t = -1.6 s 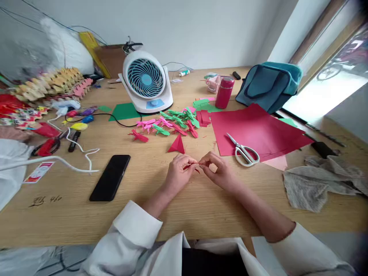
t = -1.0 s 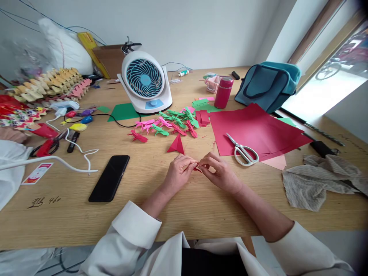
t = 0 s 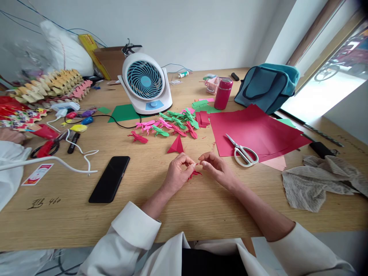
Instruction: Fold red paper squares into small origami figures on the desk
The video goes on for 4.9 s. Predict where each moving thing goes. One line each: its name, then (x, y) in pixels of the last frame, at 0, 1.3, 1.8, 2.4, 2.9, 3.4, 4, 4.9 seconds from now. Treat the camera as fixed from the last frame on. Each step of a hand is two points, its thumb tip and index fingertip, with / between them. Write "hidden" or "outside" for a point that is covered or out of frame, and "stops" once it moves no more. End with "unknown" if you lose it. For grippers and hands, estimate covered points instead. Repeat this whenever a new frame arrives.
small red origami figure: (194, 172) (200, 167) (200, 172) (197, 169) (198, 171) (199, 170) stops
left hand: (194, 164)/(194, 168) (191, 163)/(201, 158) (199, 168)/(199, 170) (197, 164)/(196, 168) (199, 167)/(198, 169) (200, 166)/(199, 167) (198, 166)/(199, 166) (201, 170)/(200, 169)
right hand: (201, 163)/(199, 163) (201, 166)/(201, 169) (200, 174)/(197, 178) (200, 164)/(199, 164) (200, 165)/(200, 166) (200, 166)/(202, 167) (203, 165)/(201, 167) (200, 168)/(201, 172)

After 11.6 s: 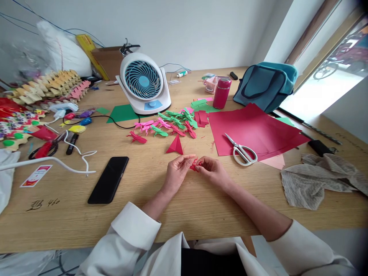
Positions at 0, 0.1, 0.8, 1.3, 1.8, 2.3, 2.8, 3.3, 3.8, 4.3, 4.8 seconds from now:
left hand: (194, 160)/(196, 158) (194, 159)/(196, 158) (196, 163)/(194, 165) (198, 166)/(196, 166) (196, 166)/(196, 159) (199, 168)/(198, 167) (200, 167)/(198, 169) (198, 167)/(196, 169) (197, 169)/(199, 160) (197, 167)/(195, 156) (196, 165)/(192, 153)
right hand: (194, 167)/(196, 168) (195, 165)/(198, 167) (194, 168)/(196, 167) (196, 167)/(200, 169) (197, 167)/(199, 168) (200, 170)/(203, 169) (196, 171)/(201, 169) (196, 173)/(200, 168) (197, 174)/(200, 170) (196, 171)/(200, 169) (197, 167)/(200, 162)

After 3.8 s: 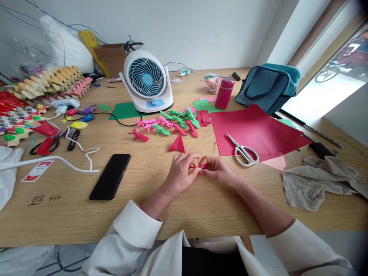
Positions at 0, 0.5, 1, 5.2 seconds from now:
left hand: (199, 168)/(201, 159) (199, 166)/(197, 155) (198, 164)/(194, 152) (171, 178)/(174, 175)
right hand: (199, 173)/(202, 169) (199, 170)/(202, 168) (199, 166)/(201, 161) (199, 169)/(198, 169)

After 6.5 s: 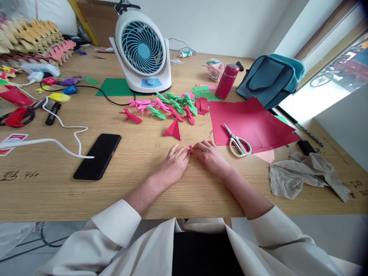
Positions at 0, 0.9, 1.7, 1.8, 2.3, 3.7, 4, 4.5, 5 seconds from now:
small red origami figure: (191, 149) (191, 150) (191, 148) (191, 148) (191, 151) (194, 151) (180, 161) (179, 162) (182, 159)
left hand: (188, 163)/(193, 153) (191, 167)/(193, 152) (190, 166)/(194, 154) (189, 166)/(194, 154) (188, 159)/(194, 149) (196, 142)/(193, 144) (186, 136)/(186, 134) (175, 132)/(177, 133) (175, 135)/(178, 136)
right hand: (194, 155)/(190, 155) (202, 157)/(191, 154) (201, 156)/(190, 155) (201, 156)/(190, 155) (201, 152)/(193, 152) (198, 152)/(200, 146) (200, 143)/(204, 143) (183, 161)/(181, 153) (181, 161)/(179, 148)

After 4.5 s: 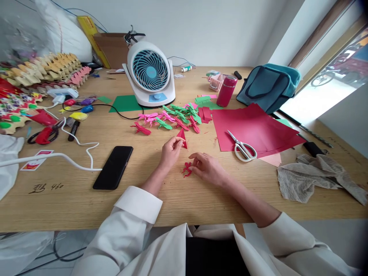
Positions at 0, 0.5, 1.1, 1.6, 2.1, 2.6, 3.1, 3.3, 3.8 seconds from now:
small red origami figure: (187, 169) (190, 166) (203, 142) stops
left hand: (182, 141)/(184, 142) (182, 144)/(185, 144) (182, 144)/(184, 144) (180, 142)/(181, 141) (181, 142)/(184, 140) (205, 156)/(209, 146) (205, 157)/(210, 146) (203, 156)/(209, 144) (195, 150)/(200, 147)
right hand: (191, 168)/(189, 160) (189, 168)/(187, 156) (205, 140)/(210, 133) (215, 140)/(213, 139) (214, 145)/(209, 144) (214, 146)/(208, 146) (215, 144)/(209, 144) (216, 143)/(211, 143) (213, 145)/(208, 143)

